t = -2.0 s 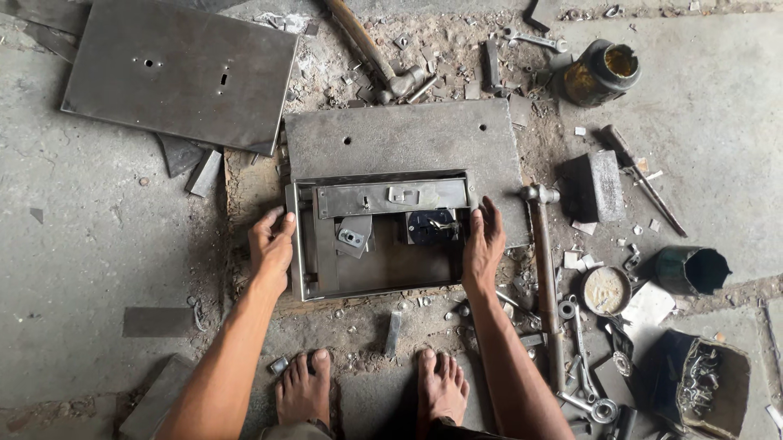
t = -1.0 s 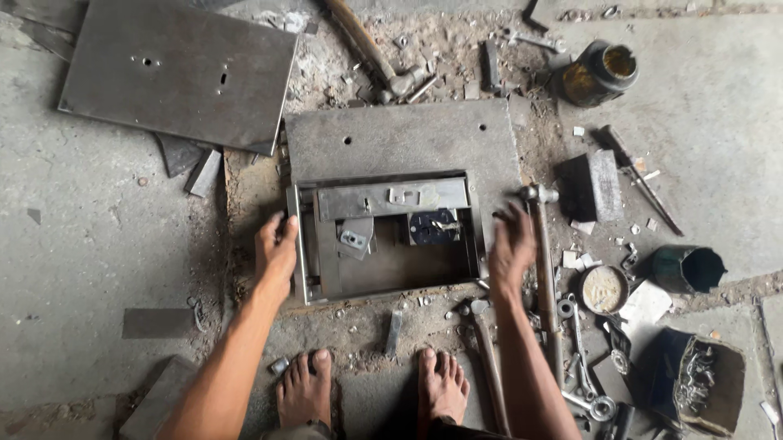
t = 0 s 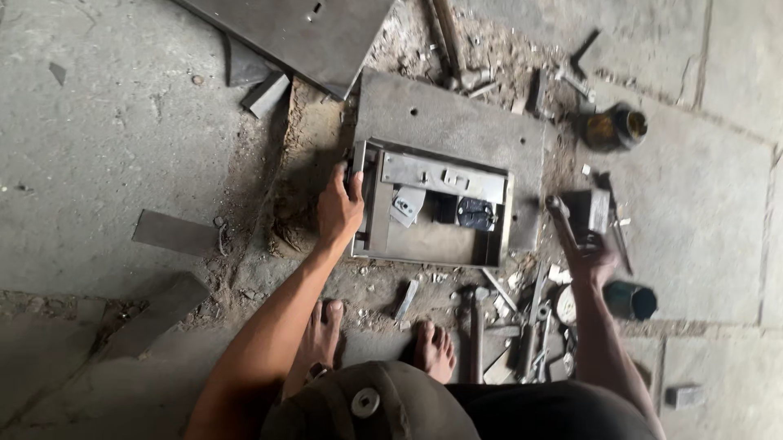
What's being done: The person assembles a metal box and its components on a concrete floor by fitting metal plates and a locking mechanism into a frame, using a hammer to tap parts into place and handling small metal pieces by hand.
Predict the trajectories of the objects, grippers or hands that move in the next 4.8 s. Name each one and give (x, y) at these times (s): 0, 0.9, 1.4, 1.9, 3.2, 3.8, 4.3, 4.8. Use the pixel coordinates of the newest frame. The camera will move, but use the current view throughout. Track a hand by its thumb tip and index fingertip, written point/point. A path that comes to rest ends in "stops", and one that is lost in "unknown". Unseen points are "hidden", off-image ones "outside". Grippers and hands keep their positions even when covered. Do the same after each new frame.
long-handled small-headed hammer: (477, 342) (550, 210) (547, 186) (558, 174) (553, 341) stops
ball-peen hammer with short wooden handle: (571, 244) (551, 256) stops
left hand: (359, 172)/(343, 160) (357, 164)/(345, 154) (353, 162)/(346, 156) (358, 164)/(349, 155) (351, 177)/(334, 162) (350, 173)/(329, 158) (357, 183)/(334, 169) (363, 207)/(339, 188)
right hand: (576, 245)/(588, 234) (516, 209)/(513, 183) (456, 172)/(446, 152) (471, 162)/(448, 151) (518, 235)/(525, 226) (507, 236)/(523, 226) (503, 239)/(518, 227) (499, 240)/(519, 225)

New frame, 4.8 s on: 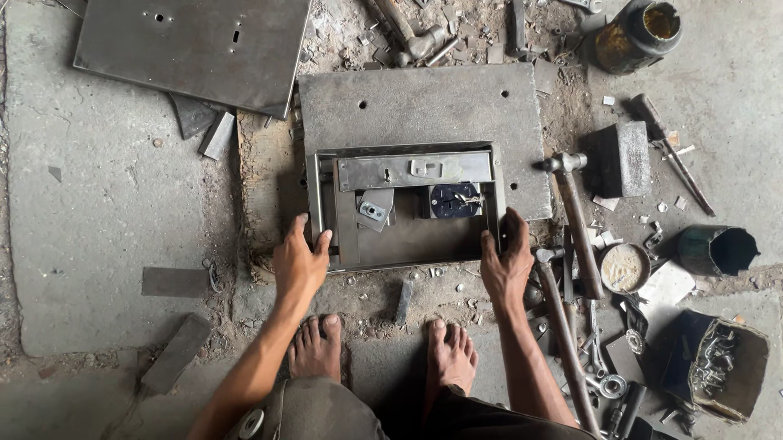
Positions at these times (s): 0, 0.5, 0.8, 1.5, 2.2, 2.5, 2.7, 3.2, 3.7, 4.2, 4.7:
left hand: (328, 230)/(304, 215) (329, 232)/(303, 221) (329, 231)/(305, 215) (321, 190)/(305, 182) (331, 201)/(299, 182) (355, 238)/(304, 180) (343, 218)/(297, 177) (319, 198)/(305, 187) stops
right hand: (487, 233)/(510, 212) (490, 230)/(512, 210) (489, 222)/(512, 200) (489, 213)/(510, 193) (488, 205)/(505, 189) (497, 196)/(512, 180) stops

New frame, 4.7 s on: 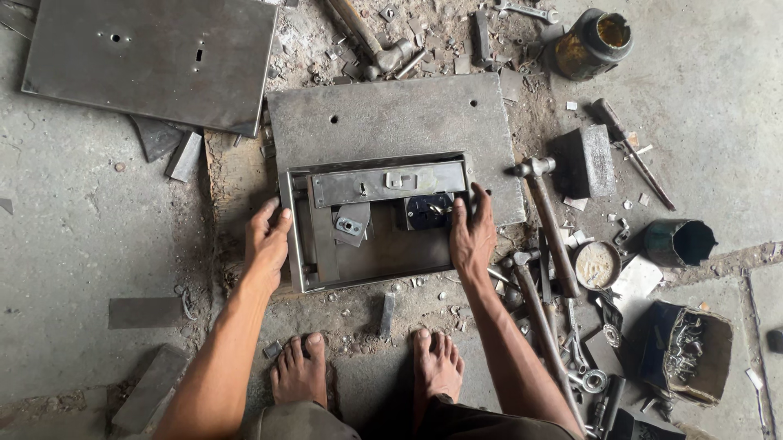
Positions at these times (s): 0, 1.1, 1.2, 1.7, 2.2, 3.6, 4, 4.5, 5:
steel box frame with lock mechanism: (378, 221) (363, 218) (361, 215) (373, 218) (372, 215) (384, 225) stops
long-handled small-headed hammer: (543, 335) (536, 326) (538, 321) (450, 195) (407, 155) (531, 342) (544, 349) (545, 340) (541, 291)
left hand: (287, 213)/(275, 200) (288, 214)/(266, 199) (286, 213)/(265, 197) (297, 213)/(280, 195) (302, 212)/(284, 193) (326, 252)/(276, 204) (330, 235)/(272, 189) stops
right hand: (460, 200)/(477, 184) (525, 309)/(555, 307) (534, 308)/(551, 310) (436, 189)/(418, 161) (391, 165)/(366, 159) (539, 314)/(551, 299) (492, 245)/(506, 227) (526, 320)/(543, 307) (534, 259)/(535, 227)

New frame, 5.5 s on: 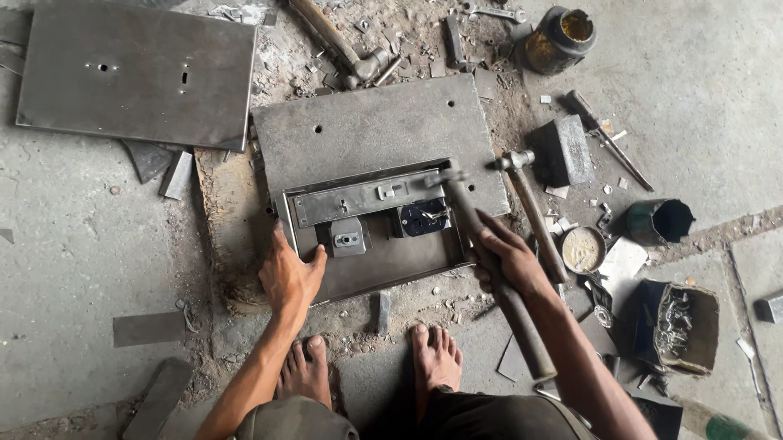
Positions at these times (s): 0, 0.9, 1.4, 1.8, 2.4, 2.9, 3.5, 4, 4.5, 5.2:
long-handled small-headed hammer: (497, 275) (522, 292) (506, 280) (506, 280) (506, 280) (514, 283) (493, 282) (467, 282) (469, 282) (525, 276)
left hand: (322, 246)/(278, 223) (321, 246)/(262, 213) (297, 232)/(256, 220) (325, 246)/(265, 216) (317, 252)/(253, 210) (319, 244)/(273, 215) (321, 242)/(277, 217) (323, 243)/(279, 218) (322, 241)/(280, 217) (299, 233)/(276, 217)
right hand: (480, 235)/(471, 213) (515, 280)/(528, 244) (464, 218)/(472, 201) (455, 214)/(470, 196) (449, 219)/(463, 202) (504, 284)/(517, 277) (490, 261)/(490, 229) (468, 266)/(467, 234) (483, 265)/(487, 231) (518, 285)/(532, 249)

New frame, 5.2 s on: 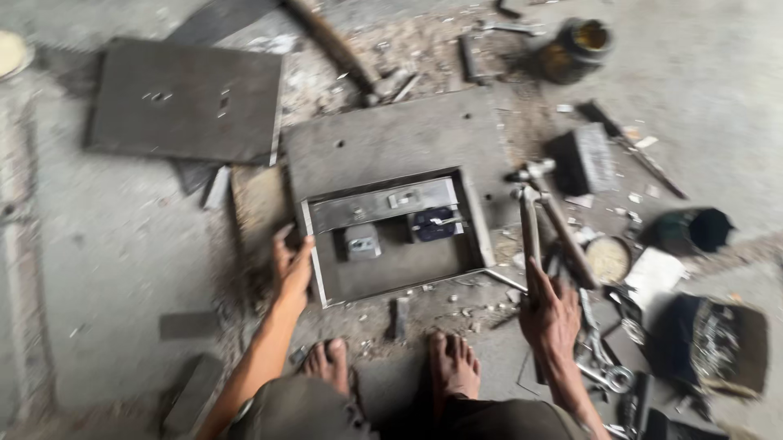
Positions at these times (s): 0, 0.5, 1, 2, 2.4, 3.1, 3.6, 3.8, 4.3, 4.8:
steel box frame with lock mechanism: (395, 236) (394, 240) (396, 238) (388, 246) (392, 244) (384, 264) (386, 264) (382, 268) stops
small silver keys: (444, 221) (444, 221) (444, 221) (427, 229) (430, 231) (420, 234) (427, 254) (424, 252) (419, 243) (424, 252)
left hand: (312, 241)/(293, 227) (351, 261)/(292, 225) (342, 256)/(278, 219) (308, 244)/(288, 232) (321, 248)/(297, 229) (307, 267)/(289, 255) (344, 287)/(296, 261) (336, 295)/(282, 256) (303, 279)/(283, 263) (305, 273)/(287, 261)
right hand: (523, 291)/(535, 255) (473, 247)/(492, 229) (469, 249)/(491, 228) (435, 220)/(443, 227) (433, 226)/(451, 240) (435, 242)/(426, 232) (438, 257)/(443, 254) (439, 254)/(439, 246) (443, 250)/(421, 226) (447, 264)/(427, 251)

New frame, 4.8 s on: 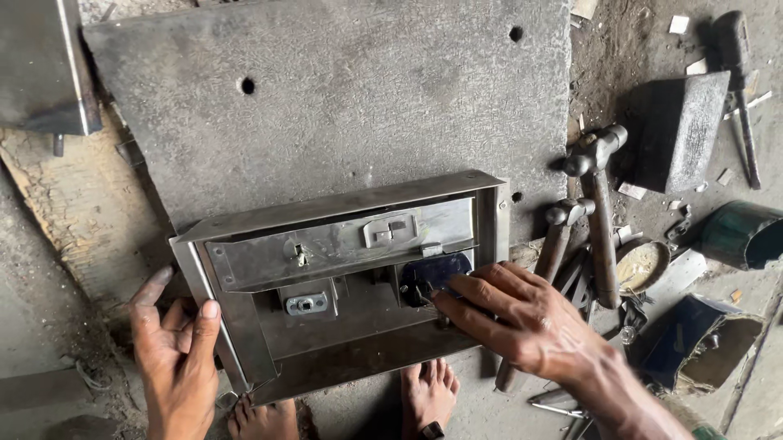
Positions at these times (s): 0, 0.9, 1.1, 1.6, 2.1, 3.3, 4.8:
steel box frame with lock mechanism: (351, 285) (351, 281) (350, 282) (357, 296) (367, 300) (360, 281) (370, 308)
small silver keys: (434, 299) (432, 296) (432, 296) (440, 294) (448, 302) (441, 288) (444, 279)
left hand: (213, 306)/(172, 273) (214, 303)/(149, 259) (213, 308)/(139, 264) (212, 316)/(147, 281) (227, 318)/(166, 283) (222, 303)/(173, 266) (273, 320)/(124, 275)
right hand: (466, 319)/(441, 302) (490, 272)/(490, 234) (473, 289)/(486, 244) (456, 347)/(434, 319) (458, 339)/(447, 308) (468, 347)/(453, 324) (460, 296)/(480, 286)

